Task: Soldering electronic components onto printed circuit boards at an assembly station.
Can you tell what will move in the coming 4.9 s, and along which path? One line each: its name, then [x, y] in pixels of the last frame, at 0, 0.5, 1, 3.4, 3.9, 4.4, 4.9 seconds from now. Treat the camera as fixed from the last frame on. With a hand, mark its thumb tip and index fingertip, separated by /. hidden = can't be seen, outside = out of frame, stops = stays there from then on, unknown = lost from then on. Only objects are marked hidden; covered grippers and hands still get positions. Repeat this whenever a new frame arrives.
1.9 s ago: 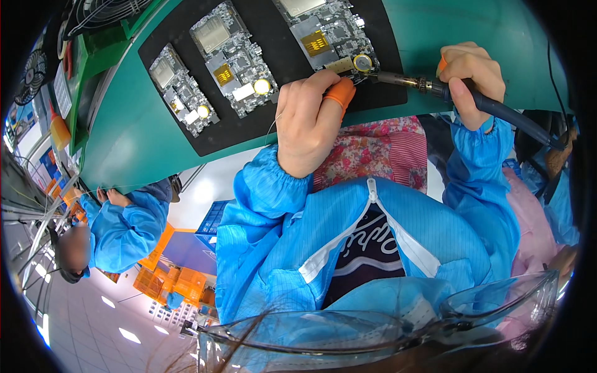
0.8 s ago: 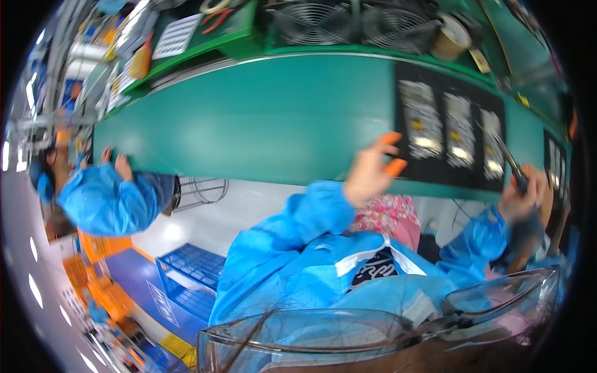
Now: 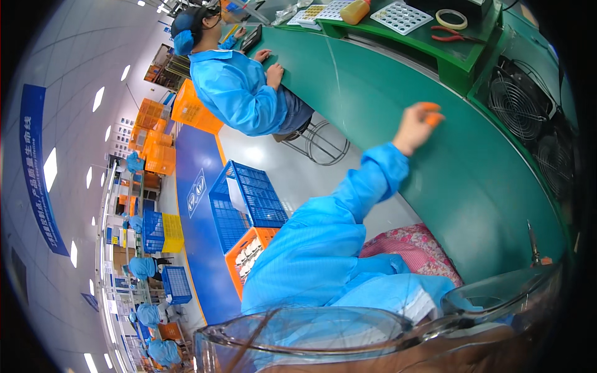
soldering iron with blue handle: [535, 254] [533, 257] [532, 241] [533, 260] [535, 244] [533, 239] [533, 252]
solder wire: [336, 79] [325, 78] [315, 78] hidden [315, 79] [315, 78] hidden
left hand: [438, 118]/[437, 109] [400, 106]/[397, 97] [402, 108]/[399, 98] [403, 109]/[402, 102] stops

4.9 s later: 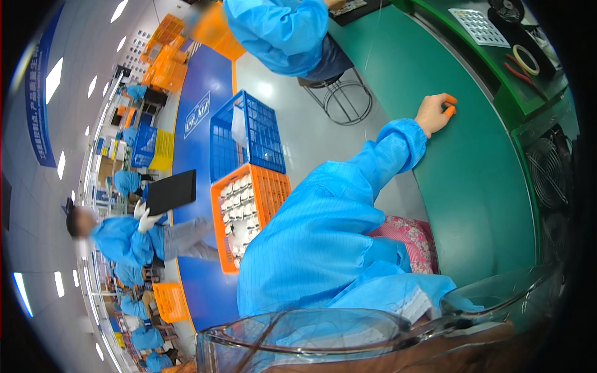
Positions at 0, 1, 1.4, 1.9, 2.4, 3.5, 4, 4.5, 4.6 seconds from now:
soldering iron with blue handle: [505, 300] [494, 326] [496, 321] [498, 319] [500, 319] [500, 324] [510, 288] [511, 286] hidden

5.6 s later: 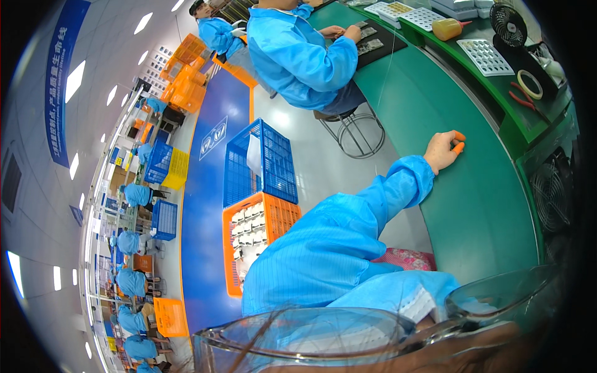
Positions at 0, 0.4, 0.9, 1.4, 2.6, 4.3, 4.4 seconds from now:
soldering iron with blue handle: hidden hidden [511, 319] [506, 341] hidden [503, 347] [504, 346]
solder wire: [387, 75] [386, 75] [385, 82] [383, 90] [382, 94] [386, 88] [386, 88]
black mat with three circuit boards: [371, 42] [371, 42] [371, 42] [371, 42] [371, 42] [405, 88] [408, 91]
left hand: [460, 146]/[460, 140] [460, 146]/[460, 140] [459, 145]/[461, 140] [459, 146]/[461, 141] [464, 150]/[464, 144] [414, 126]/[407, 114] [407, 126]/[399, 115]
right hand: [515, 346]/[509, 342] [517, 333]/[513, 330] [509, 347]/[509, 342] [507, 354]/[507, 348] [523, 326]/[521, 320] [512, 346]/[509, 341] [512, 348]/[509, 342]

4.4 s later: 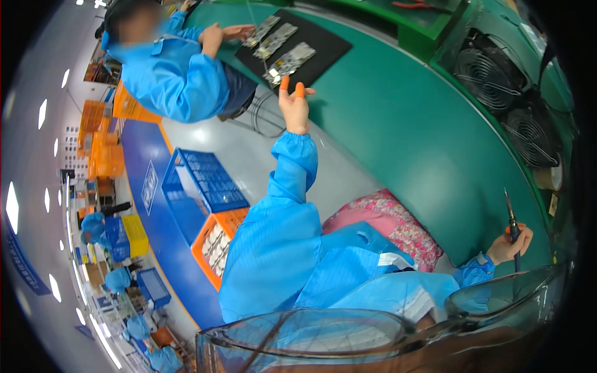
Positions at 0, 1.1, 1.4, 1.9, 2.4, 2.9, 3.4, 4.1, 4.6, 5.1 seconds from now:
soldering iron with blue handle: [515, 233] [511, 207] [509, 199] [487, 234] [478, 255] [470, 254] stops
solder wire: [264, 61] [292, 60] [326, 88] [387, 150] [434, 214] [434, 214] [436, 216] [432, 209] [433, 215] [436, 215]
black mat with three circuit boards: [292, 52] [401, 126] [436, 152] [437, 163] [430, 168] stops
left hand: [301, 86]/[289, 79] [432, 205]/[431, 222] [453, 244]/[446, 255] [418, 207]/[428, 203] [420, 213]/[425, 207] [420, 214]/[426, 208] [423, 215]/[431, 210] [424, 215]/[432, 207] [418, 216]/[426, 210] [422, 216]/[431, 211]
right hand: [524, 231]/[518, 227] [525, 216]/[518, 214] [524, 216]/[519, 211] [494, 223]/[488, 222] [484, 249]/[480, 245] [473, 247]/[472, 246] [472, 247]/[472, 247] [476, 248]/[475, 247] [473, 247]/[472, 245] [470, 246]/[470, 244]

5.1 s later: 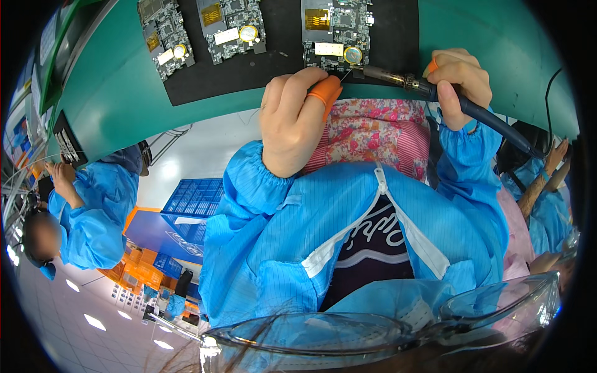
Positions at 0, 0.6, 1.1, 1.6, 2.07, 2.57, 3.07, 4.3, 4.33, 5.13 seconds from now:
soldering iron with blue handle: [446, 95] [444, 95] [446, 89] [367, 40] [362, 41] [365, 38] [369, 35] [354, 48] [354, 49] [255, 27]
solder wire: [345, 76] [345, 72] [254, 79] [256, 60] [259, 61] [267, 51] [237, 68] [262, 50] [260, 50] [196, 69]
left hand: [329, 94]/[330, 81] [330, 89]/[327, 73] [239, 92]/[223, 91] [245, 78]/[231, 78] [254, 78]/[239, 77] [264, 68]/[254, 62] [234, 81]/[214, 76] [258, 67]/[245, 58] [258, 68]/[243, 59] [193, 87]/[179, 90]
right hand: [437, 83]/[436, 77] [440, 84]/[437, 77] [448, 81]/[440, 69] [349, 23]/[354, 23] [343, 26]/[352, 24] unknown

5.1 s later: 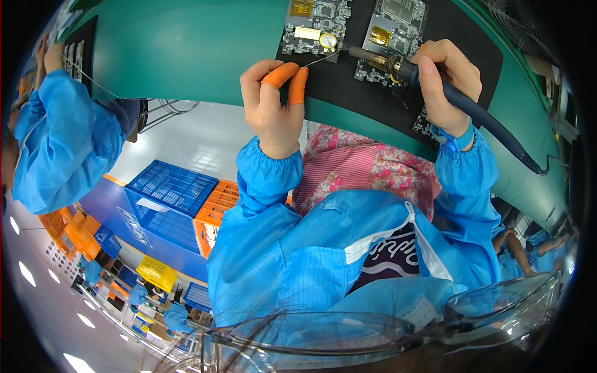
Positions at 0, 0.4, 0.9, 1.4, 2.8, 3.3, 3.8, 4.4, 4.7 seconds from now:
soldering iron with blue handle: [429, 80] [419, 79] [417, 78] [418, 78] [409, 81] [451, 98] [516, 173] [538, 214] [520, 148]
solder wire: [320, 60] [316, 58] [325, 54] [322, 59] [323, 54] [208, 59] [103, 95] [242, 86] hidden
black mat with three circuit boards: [392, 56] [392, 56] [392, 56] [392, 56] [392, 56] [397, 55] [460, 97] [545, 173] [546, 188]
left hand: [300, 73]/[292, 67] [304, 71]/[297, 65] [317, 66]/[309, 61] [315, 70]/[306, 61] [314, 64]/[308, 59] [279, 78]/[265, 61] [352, 122]/[349, 83] [480, 166]/[493, 150] [404, 71]/[404, 51]
right hand: [420, 61]/[420, 64] [404, 61]/[408, 64] [404, 59]/[408, 64] [407, 59]/[409, 62] [394, 64]/[399, 65] [450, 82]/[449, 80] [528, 166]/[522, 160] [550, 221]/[548, 209] [533, 141]/[524, 135]

